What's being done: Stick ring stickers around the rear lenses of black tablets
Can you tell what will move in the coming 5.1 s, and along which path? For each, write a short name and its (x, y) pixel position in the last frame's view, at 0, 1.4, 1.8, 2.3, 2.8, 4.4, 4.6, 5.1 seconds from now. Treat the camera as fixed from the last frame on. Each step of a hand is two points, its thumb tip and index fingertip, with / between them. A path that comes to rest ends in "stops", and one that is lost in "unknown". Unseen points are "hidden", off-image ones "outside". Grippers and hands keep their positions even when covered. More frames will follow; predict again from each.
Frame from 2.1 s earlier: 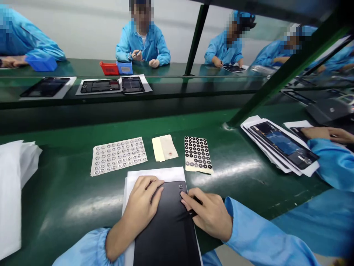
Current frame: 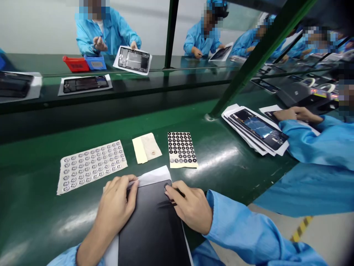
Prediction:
black tablet on white foam sheet: (152, 228) (149, 229) (149, 229) (150, 232) (151, 234) hidden outside outside
black tweezers: (169, 202) (181, 181) (184, 177) (181, 184) (181, 180) (177, 196) (169, 196) (166, 187)
left hand: (137, 183)/(136, 183) (130, 185)/(131, 183) stops
right hand: (172, 194)/(166, 188) (162, 185)/(178, 193) (165, 180)/(179, 190) (161, 195)/(166, 193) (162, 184)/(181, 191) (182, 194)/(178, 200) (174, 197)/(171, 193) (171, 187)/(171, 186)

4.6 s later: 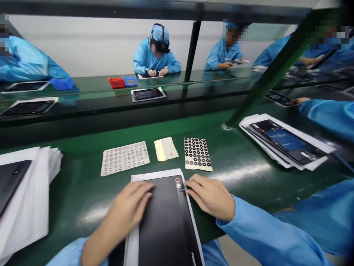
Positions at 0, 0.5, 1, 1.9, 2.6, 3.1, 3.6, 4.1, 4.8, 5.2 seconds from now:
black tweezers: (184, 188) (182, 181) (181, 178) (187, 177) (200, 166) (207, 156) (186, 198) (177, 201) (147, 159) (182, 184)
left hand: (144, 191)/(150, 184) (175, 187)/(178, 184) (174, 179)/(176, 180) (175, 177)/(176, 178) (193, 156)/(191, 165) (199, 166)/(198, 162) (166, 174)/(167, 177) (134, 164)/(139, 155) (135, 170)/(144, 160) (155, 178)/(159, 171)
right hand: (188, 189)/(186, 186) (186, 182)/(186, 182) (184, 178)/(185, 179) (187, 180)/(187, 175) (203, 169)/(201, 171) (200, 152)/(202, 159) (185, 190)/(180, 187) (177, 187)/(176, 190) (150, 163)/(147, 160) (183, 183)/(179, 182)

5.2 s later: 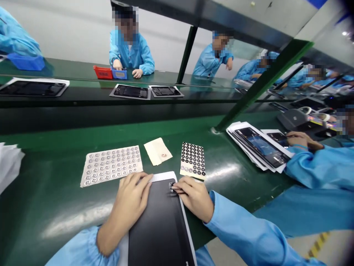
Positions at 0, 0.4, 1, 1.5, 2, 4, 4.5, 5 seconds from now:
black tweezers: (177, 189) (172, 198) (173, 200) (197, 171) (186, 175) (272, 178) (270, 166) (263, 159)
left hand: (148, 183)/(152, 176) (152, 182)/(155, 174) (155, 179)/(155, 174) (155, 175)/(155, 180) (155, 176)/(156, 178) unknown
right hand: (178, 188)/(173, 187) (179, 189)/(171, 185) (173, 189)/(170, 181) (183, 169)/(179, 177) (171, 180)/(181, 189) (265, 174)/(271, 172) (270, 166)/(268, 161) (265, 160)/(260, 156)

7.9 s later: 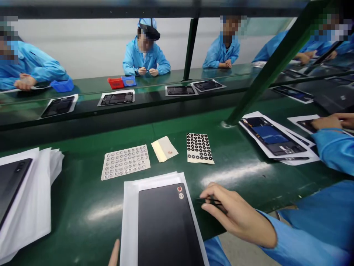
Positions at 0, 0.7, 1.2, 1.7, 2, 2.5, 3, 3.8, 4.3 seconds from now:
black tweezers: (211, 200) (183, 190) (182, 188) (183, 189) (182, 183) (182, 187) (185, 187) (202, 171) (208, 157)
right hand: (205, 203)/(201, 198) (187, 192)/(187, 192) (185, 189)/(187, 191) (186, 190)/(186, 188) (185, 184)/(187, 185) (189, 191)/(185, 188) (190, 189)/(187, 185) (208, 165)/(203, 165) (200, 158)/(200, 160)

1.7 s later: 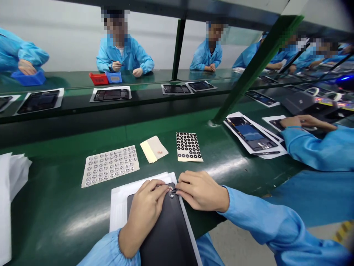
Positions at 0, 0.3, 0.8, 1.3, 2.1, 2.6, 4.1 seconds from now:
black tweezers: (175, 190) (174, 184) (174, 188) (177, 187) (193, 170) (199, 156) (134, 166)
sheet of black ring stickers: (189, 146) (189, 146) (189, 146) (189, 146) (189, 146) (188, 151) (186, 153)
left hand: (165, 188)/(170, 189) (166, 188)/(170, 189) (167, 189)/(171, 189) (168, 191)/(169, 189) (160, 152)/(163, 158) (188, 163)/(190, 159) (121, 168)/(128, 161)
right hand: (178, 190)/(178, 189) (177, 185)/(179, 185) (181, 191)/(177, 188) (182, 190)/(179, 185) (198, 164)/(194, 164) (191, 157)/(191, 160) (138, 169)/(136, 171)

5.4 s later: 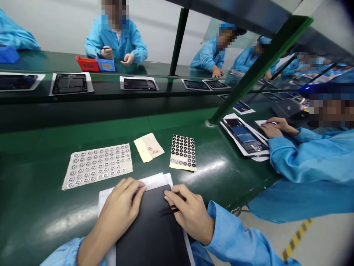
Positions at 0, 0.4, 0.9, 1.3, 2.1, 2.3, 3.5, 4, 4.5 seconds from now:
black tablet on white foam sheet: (152, 231) (152, 231) (148, 234) (145, 232) (148, 236) (148, 235) (150, 231) hidden hidden
black tweezers: (169, 211) (177, 203) (187, 181) (181, 193) (174, 179) (176, 179) (185, 174) (188, 184) (182, 200)
left hand: (144, 188)/(145, 191) (144, 188)/(145, 192) (138, 188)/(142, 189) (134, 185)/(136, 190) (137, 184)/(139, 189) (137, 183)/(139, 187) (99, 210)/(113, 200) unknown
right hand: (172, 199)/(164, 194) (170, 197)/(163, 190) (173, 180)/(175, 190) (166, 189)/(178, 201) (154, 188)/(168, 192) (156, 195)/(166, 192) (166, 184)/(168, 182) (171, 194)/(166, 176) (182, 200)/(176, 199)

